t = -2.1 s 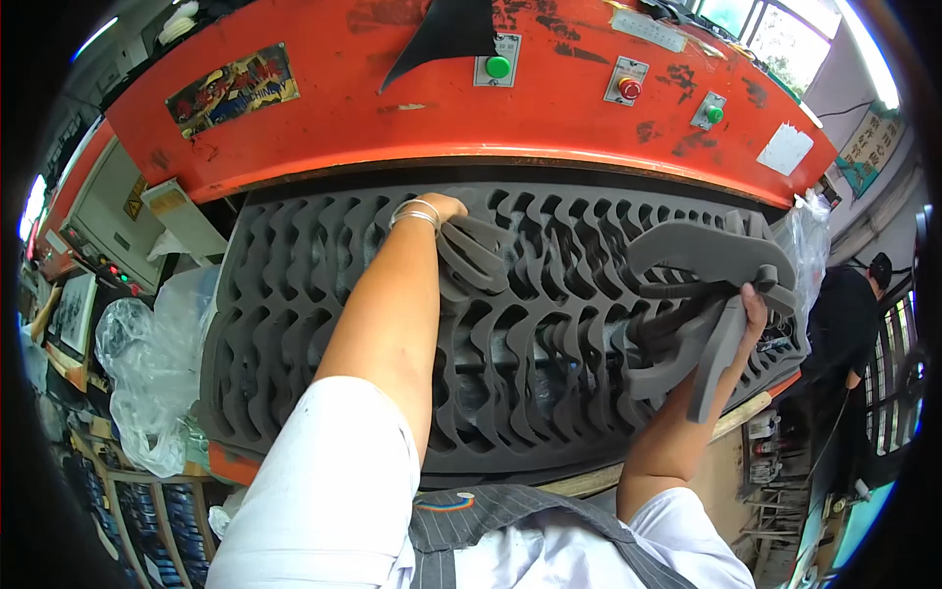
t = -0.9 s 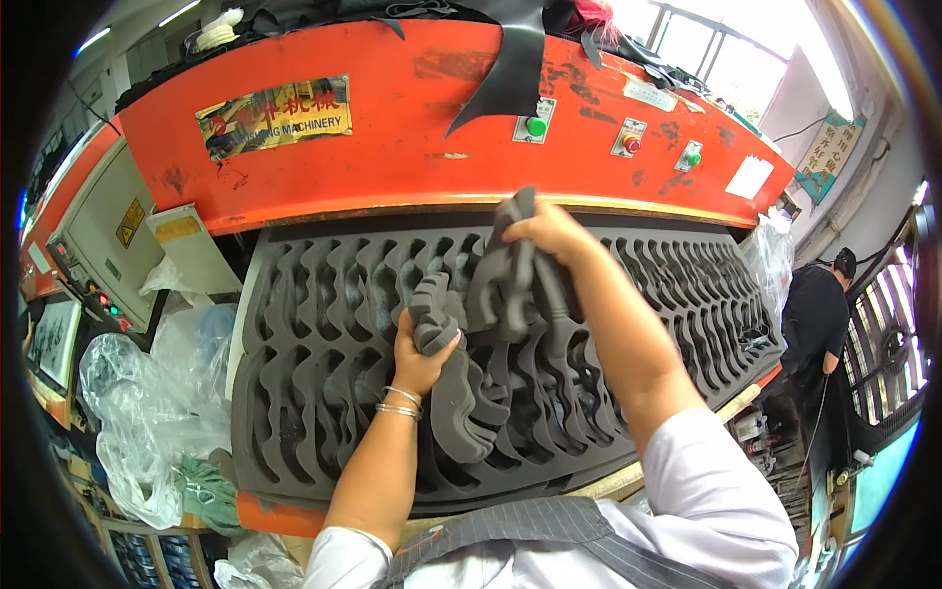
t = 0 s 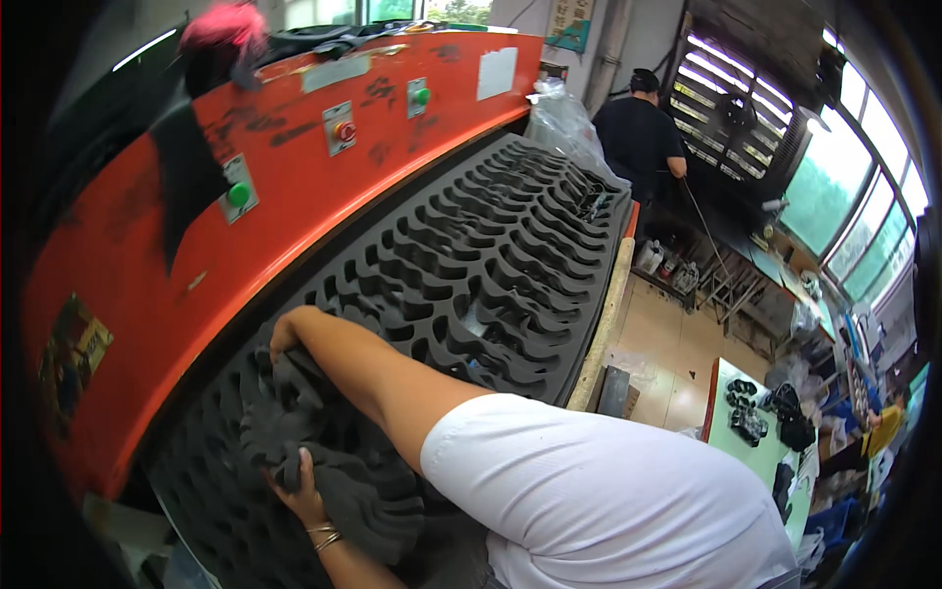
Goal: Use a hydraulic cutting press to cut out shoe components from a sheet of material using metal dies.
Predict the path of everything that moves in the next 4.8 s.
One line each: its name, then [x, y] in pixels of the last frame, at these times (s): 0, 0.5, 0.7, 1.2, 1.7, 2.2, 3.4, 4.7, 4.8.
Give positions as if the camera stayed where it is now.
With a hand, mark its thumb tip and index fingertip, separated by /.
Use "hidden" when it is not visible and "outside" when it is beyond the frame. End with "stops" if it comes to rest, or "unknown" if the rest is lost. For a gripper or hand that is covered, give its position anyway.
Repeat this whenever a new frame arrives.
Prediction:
bunch of gray foam cutouts: [327, 468] [326, 462] [390, 446] [609, 151] [610, 133] [599, 126] hidden hidden hidden
bunch of gray foam cutouts: [302, 383] [504, 271] [686, 242] [716, 225] [693, 146] [587, 115] hidden hidden hidden
clear plastic bag: [567, 133] [567, 133] [567, 133] [567, 133] [567, 133] [567, 133] [616, 117] [599, 119] [599, 119]
left hand: [316, 459]/[292, 448] [301, 439]/[282, 431] [368, 430]/[308, 438] [605, 143]/[595, 122] [606, 118]/[598, 113] [592, 114]/[580, 106] [606, 123]/[589, 131] [556, 127]/[542, 122] [560, 127]/[542, 123]
right hand: [275, 370]/[287, 365] [509, 226]/[494, 217] [666, 221]/[650, 216] [724, 205]/[713, 203] [705, 131]/[697, 128] [591, 129]/[586, 119] [622, 128]/[618, 131] [571, 142]/[573, 133] [569, 145]/[570, 135]

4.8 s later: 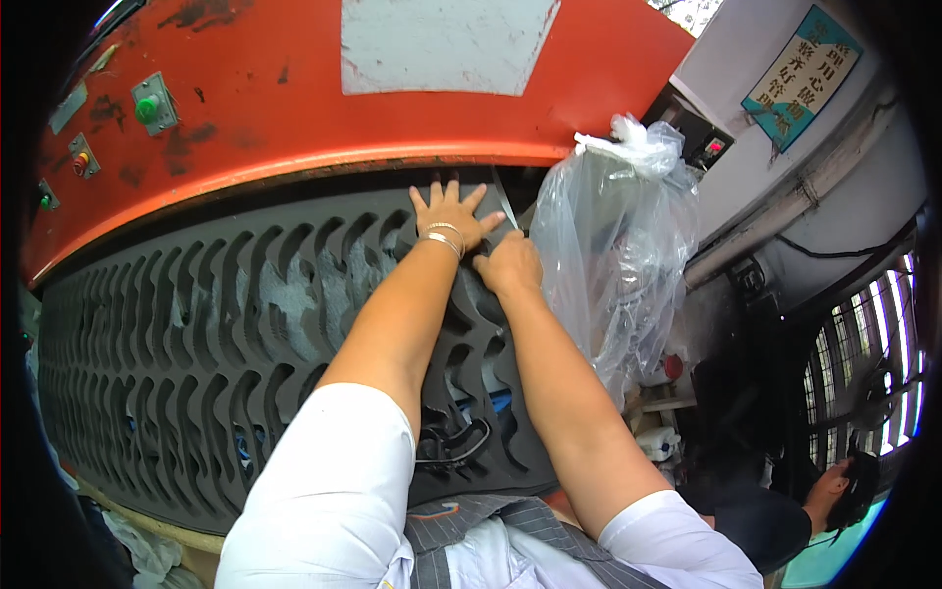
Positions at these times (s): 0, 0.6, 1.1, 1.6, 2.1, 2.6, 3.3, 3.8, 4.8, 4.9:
perforated gray foam sheet: [258, 361] [258, 361] [258, 361] [258, 361] [266, 348] [282, 353] [239, 380] [229, 464] [114, 367] [127, 348]
metal cutting die: [447, 445] [447, 445] [447, 445] [447, 445] [447, 445] [447, 445] [447, 445] [443, 499] [155, 386] [354, 398]
left hand: [499, 214]/[481, 184] [494, 212]/[489, 188] [493, 216]/[483, 187] [491, 221]/[480, 190] [504, 218]/[494, 183] [478, 221]/[501, 193] [490, 260]/[484, 236] [463, 550]/[434, 529] [70, 297]/[114, 313] [332, 362]/[351, 395]
right hand: [478, 261]/[512, 243] [497, 289]/[510, 280] [476, 279]/[503, 261] [484, 281]/[510, 260] [497, 301]/[504, 282] [502, 275]/[529, 262] [551, 397]/[579, 353] [499, 432]/[508, 343] [184, 465]/[184, 425] [210, 458]/[203, 427]

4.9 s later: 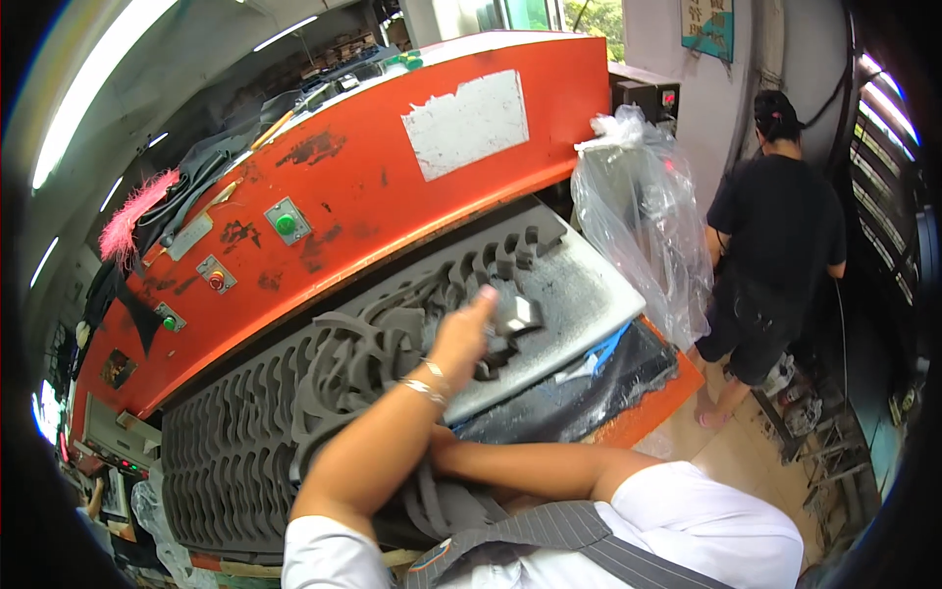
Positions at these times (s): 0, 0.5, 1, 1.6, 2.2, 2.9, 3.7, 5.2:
perforated gray foam sheet: [302, 420] [313, 442] [333, 454] [285, 488] [291, 481] [258, 489] [291, 495] [242, 506]
metal cutting die: [505, 327] [501, 370] [507, 381] [514, 394] [514, 394] [514, 394] [514, 394] hidden
left hand: [489, 289]/[503, 323] [405, 344]/[377, 335] [327, 508]/[316, 483] [242, 562]/[241, 553] [245, 534]/[251, 530] [221, 462]/[227, 463] [211, 454]/[212, 453] [184, 463]/[189, 465]
right hand: [403, 451]/[396, 428] [486, 378]/[485, 343] [381, 331]/[412, 325] [214, 443]/[214, 403] [242, 425]/[256, 420] [237, 436]/[237, 417] [231, 436]/[234, 418] [221, 450]/[227, 439]

